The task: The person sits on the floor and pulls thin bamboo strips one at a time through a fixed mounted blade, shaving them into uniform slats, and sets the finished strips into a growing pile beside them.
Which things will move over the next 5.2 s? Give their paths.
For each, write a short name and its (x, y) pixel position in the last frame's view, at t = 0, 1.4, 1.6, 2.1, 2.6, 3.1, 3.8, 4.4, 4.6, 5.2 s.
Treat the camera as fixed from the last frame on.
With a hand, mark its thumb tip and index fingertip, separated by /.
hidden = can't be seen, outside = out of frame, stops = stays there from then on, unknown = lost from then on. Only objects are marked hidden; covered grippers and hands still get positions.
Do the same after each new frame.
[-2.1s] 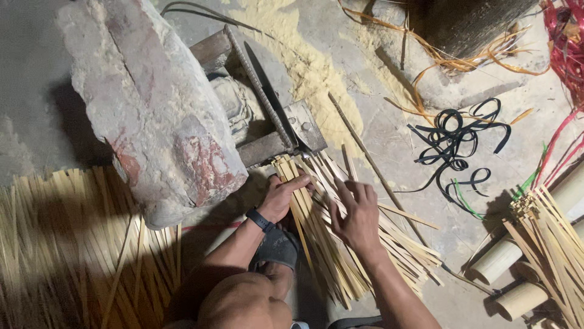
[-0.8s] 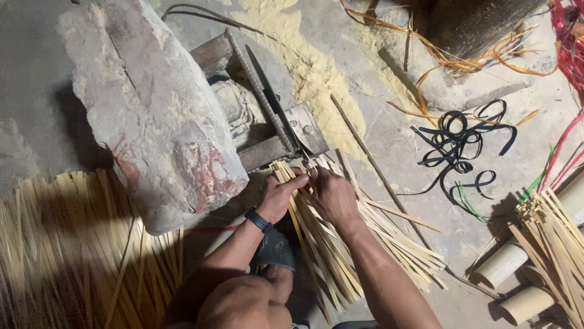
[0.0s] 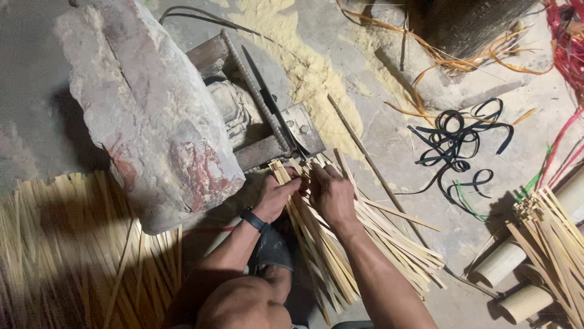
right hand: (317, 187)/(313, 166) (327, 214)/(326, 206) (327, 210)/(327, 205) (335, 197)/(331, 190) (336, 200)/(335, 185) (325, 193)/(320, 174) (321, 191)/(322, 177) (323, 213)/(323, 204) (335, 201)/(333, 189) (316, 184)/(315, 169)

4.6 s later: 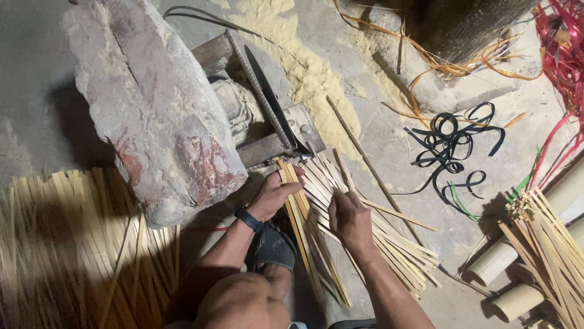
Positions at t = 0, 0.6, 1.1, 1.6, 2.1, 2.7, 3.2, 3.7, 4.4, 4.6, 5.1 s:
handful of thin bamboo strips: (304, 224) (304, 224) (302, 224) (301, 225) (299, 229) (295, 228) (300, 230) (299, 233) (303, 235) (296, 235) (301, 239)
left hand: (301, 183)/(303, 174) (302, 176)/(302, 170) (301, 178)/(306, 172) (306, 185)/(309, 181) (305, 189)/(311, 186) (299, 182)/(301, 180) (308, 178)/(306, 175) (300, 187)/(302, 184) (295, 190)/(303, 185) (304, 184)/(305, 181) (299, 196)/(306, 185)
right hand: (334, 200)/(331, 188) (315, 183)/(314, 168) (326, 196)/(323, 185) (332, 205)/(335, 188) (333, 208)/(329, 207) (323, 187)/(323, 183) (327, 208)/(330, 194) (320, 182)/(317, 171) (315, 176)/(312, 162) (328, 207)/(331, 191) (319, 184)/(317, 175)

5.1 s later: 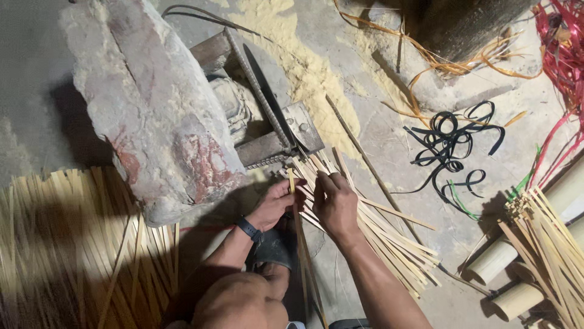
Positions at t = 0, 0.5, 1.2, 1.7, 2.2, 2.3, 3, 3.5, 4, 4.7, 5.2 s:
handful of thin bamboo strips: (300, 238) (298, 239) (294, 237) (296, 239) (291, 240) (290, 243) (298, 239) (300, 252) hidden hidden hidden
bundle of shaved bamboo slats: (369, 228) (369, 228) (369, 228) (369, 228) (369, 228) (369, 228) (369, 228) (369, 228) (369, 228) (360, 225) (364, 243)
left hand: (299, 195)/(305, 184) (312, 183)/(314, 186) (301, 180)/(309, 177) (304, 193)/(305, 178) (293, 205)/(293, 198) (290, 201)/(290, 197) (308, 200)/(314, 193) (291, 225)/(297, 220) (315, 180)/(318, 180) (323, 232)/(319, 240) (330, 229)/(331, 231)
right hand: (319, 182)/(317, 174) (332, 206)/(329, 204) (321, 184)/(321, 177) (329, 197)/(328, 191) (340, 207)/(340, 197) (344, 213)/(346, 203) (320, 218)/(318, 208) (312, 174)/(312, 169) (330, 214)/(332, 199) (347, 217)/(364, 192) (333, 242)/(347, 230)

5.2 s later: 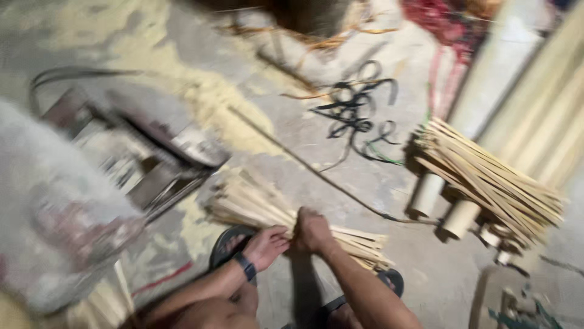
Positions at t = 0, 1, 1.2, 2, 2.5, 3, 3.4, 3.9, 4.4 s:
bundle of shaved bamboo slats: (292, 224) (324, 257) (321, 255) (420, 252) outside outside (384, 316) (424, 315) (570, 232)
left hand: (285, 225)/(289, 227) (286, 209)/(286, 206) (283, 206)/(286, 206) (324, 192)/(320, 179) (320, 255)/(334, 193) (299, 247)/(316, 209) (281, 224)/(287, 198) (283, 226)/(285, 198) (283, 204)/(281, 186)
right hand: (293, 236)/(302, 219) (293, 242)/(299, 222) (287, 240)/(295, 221) (307, 221)/(330, 194) (295, 256)/(319, 203) (274, 278)/(294, 205) (284, 249)/(293, 224) (317, 261)/(312, 228) (463, 200)/(462, 177)

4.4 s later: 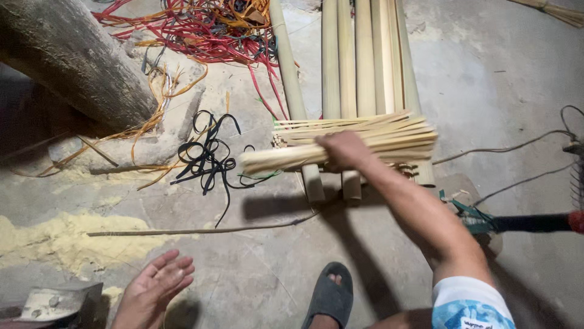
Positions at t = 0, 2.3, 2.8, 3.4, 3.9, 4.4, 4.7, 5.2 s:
right hand: (331, 158)/(317, 142) (217, 305)/(217, 298) (214, 312)/(214, 306) (211, 308)/(211, 301) (203, 299)/(203, 293) (191, 305)/(187, 304) (187, 315)/(183, 312) outside

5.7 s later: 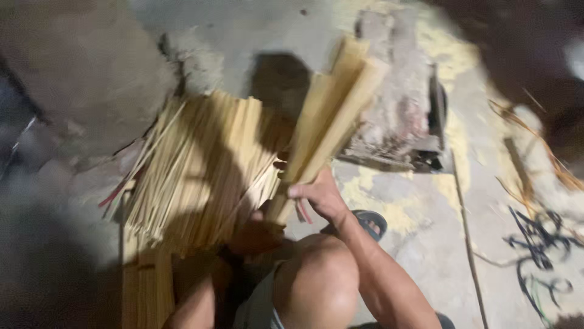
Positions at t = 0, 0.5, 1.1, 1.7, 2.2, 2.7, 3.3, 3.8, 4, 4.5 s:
bundle of unshaved bamboo strips: (321, 133) outside (553, 317) (530, 302) (537, 307) outside outside (432, 261) (409, 264) (425, 273)
small bunch of bamboo strips: hidden hidden hidden (518, 266) (500, 251) (195, 150) hidden hidden hidden hidden
left hand: (283, 229)/(275, 206) (506, 314)/(559, 257) outside (527, 303)/(548, 293) (514, 267)/(496, 263) (211, 109)/(207, 129) (307, 195)/(306, 185) (446, 240)/(443, 237) (412, 225)/(417, 223) (425, 243)/(431, 236)
right hand: (293, 188)/(299, 158) (484, 265)/(516, 249) (488, 290)/(512, 280) (484, 281)/(514, 275) (504, 282)/(516, 282) outside outside (422, 268)/(438, 262) (412, 261)/(423, 253) (470, 215)/(461, 214)

